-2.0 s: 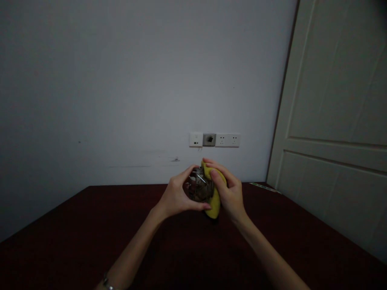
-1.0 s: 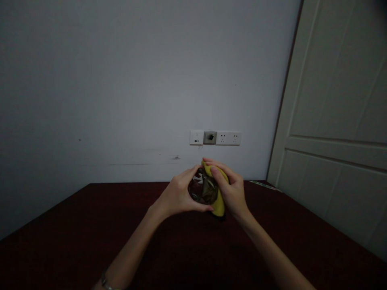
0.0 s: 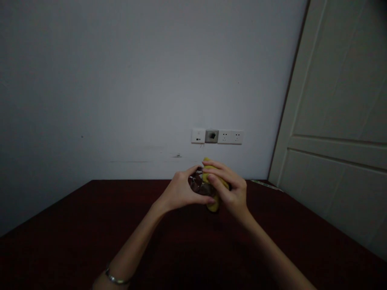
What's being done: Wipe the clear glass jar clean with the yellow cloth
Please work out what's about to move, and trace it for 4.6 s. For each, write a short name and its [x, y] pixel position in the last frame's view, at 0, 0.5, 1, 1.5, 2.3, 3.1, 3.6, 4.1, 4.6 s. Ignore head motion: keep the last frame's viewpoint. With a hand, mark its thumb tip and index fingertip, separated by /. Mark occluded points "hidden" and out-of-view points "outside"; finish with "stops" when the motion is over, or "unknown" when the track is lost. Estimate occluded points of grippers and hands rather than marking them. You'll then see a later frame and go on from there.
clear glass jar: [201, 182] [202, 180] [202, 179] [201, 178] [200, 178] [197, 174] [199, 178] stops
left hand: [214, 202]/[209, 171] [213, 200]/[208, 168] [214, 196]/[208, 170] [214, 194]/[207, 168] [214, 194]/[208, 170] [209, 178]/[206, 172] [208, 195]/[211, 180] [209, 202]/[205, 164] [212, 204]/[206, 160]
right hand: [210, 176]/[203, 172] [214, 173]/[208, 167] [212, 176]/[207, 171] [210, 176]/[205, 172] [212, 173]/[209, 167] [210, 193]/[201, 165] [200, 194]/[204, 161] [201, 185]/[209, 152] [210, 175]/[204, 159]

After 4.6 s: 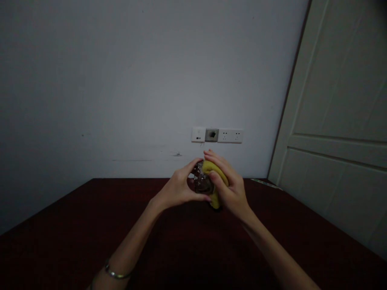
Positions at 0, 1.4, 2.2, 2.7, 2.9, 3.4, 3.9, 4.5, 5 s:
left hand: [212, 201]/[206, 158] [209, 196]/[203, 160] [210, 199]/[203, 159] [209, 198]/[204, 161] [208, 191]/[201, 161] [205, 188]/[201, 162] [207, 192]/[202, 162] [213, 193]/[205, 166] [211, 189]/[206, 167]
right hand: [209, 173]/[204, 158] [207, 172]/[204, 162] [214, 166]/[210, 157] [211, 168]/[208, 158] [204, 179]/[202, 168] [201, 179]/[197, 168] [201, 179]/[197, 168] [210, 171]/[207, 159] [212, 168]/[208, 159]

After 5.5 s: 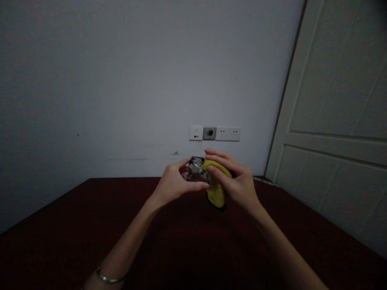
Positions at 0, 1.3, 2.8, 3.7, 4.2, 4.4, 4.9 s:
clear glass jar: [198, 171] [198, 175] [203, 172] [202, 176] [198, 176] stops
yellow cloth: [217, 180] [219, 183] [217, 174] [224, 176] [221, 177] [219, 179] [215, 177]
left hand: [208, 186]/[202, 164] [212, 193]/[201, 165] [204, 200]/[194, 155] [216, 209]/[209, 157] [212, 209]/[202, 159] [214, 206]/[201, 158] [215, 203]/[205, 160]
right hand: [210, 167]/[203, 158] [207, 168]/[203, 162] [201, 180]/[207, 150] [205, 176]/[205, 151] [204, 171]/[204, 150] [216, 155]/[204, 148] [213, 169]/[204, 163]

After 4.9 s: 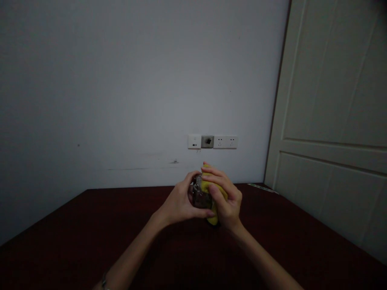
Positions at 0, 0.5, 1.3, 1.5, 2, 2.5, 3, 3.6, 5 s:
left hand: [215, 216]/[204, 174] [214, 213]/[203, 176] [217, 217]/[206, 176] [218, 217]/[207, 177] [217, 216]/[203, 177] [214, 211]/[201, 174] [215, 211]/[203, 174] [210, 207]/[203, 174] [217, 213]/[204, 176]
right hand: [211, 184]/[203, 179] [208, 185]/[201, 182] [214, 177]/[206, 177] [214, 179]/[206, 178] [213, 174]/[206, 175] [209, 182]/[205, 167] [209, 180]/[205, 173] [202, 189]/[197, 178] [211, 177]/[206, 170]

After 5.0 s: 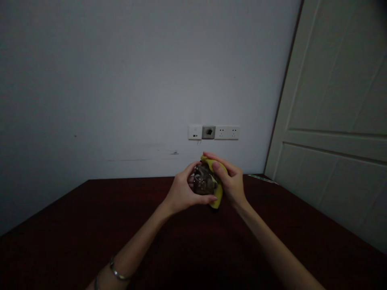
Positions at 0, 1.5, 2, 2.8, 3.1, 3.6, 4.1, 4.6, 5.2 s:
yellow cloth: [217, 180] [215, 180] [210, 179] [211, 181] [210, 181] [212, 183] [211, 184] [210, 191] [210, 186]
left hand: [216, 200]/[204, 164] [214, 192]/[205, 169] [207, 181]/[204, 177] [205, 205]/[202, 166] [205, 200]/[199, 164] [206, 196]/[203, 162] [201, 193]/[204, 161] [201, 194]/[204, 167] [202, 193]/[202, 165]
right hand: [212, 164]/[206, 158] [220, 162]/[206, 157] [195, 197]/[202, 156] [196, 185]/[205, 151] [204, 179]/[203, 153] [210, 167]/[200, 160] [207, 170]/[199, 162] [202, 174]/[195, 165] [202, 174]/[196, 167]

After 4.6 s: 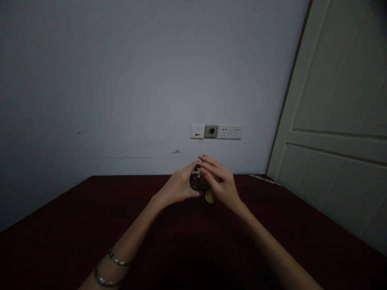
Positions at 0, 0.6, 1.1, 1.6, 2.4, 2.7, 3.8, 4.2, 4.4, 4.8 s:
yellow cloth: [210, 188] [210, 184] [212, 183] [214, 181] [210, 177] [214, 183] [211, 179] [215, 182] [217, 183] [208, 183]
left hand: [202, 191]/[205, 166] [202, 191]/[204, 164] [204, 191]/[203, 163] [210, 196]/[204, 164] [208, 191]/[205, 172] [207, 189]/[203, 170] [209, 188]/[204, 172] [211, 191]/[206, 173] [210, 190]/[206, 174] [202, 182]/[200, 176]
right hand: [203, 172]/[196, 164] [203, 172]/[198, 165] [206, 167]/[202, 162] [211, 163]/[207, 158] [205, 177]/[197, 171] [205, 172]/[198, 164] [207, 175]/[201, 168] [213, 168]/[206, 163] [215, 181]/[205, 162] [197, 197]/[198, 155]

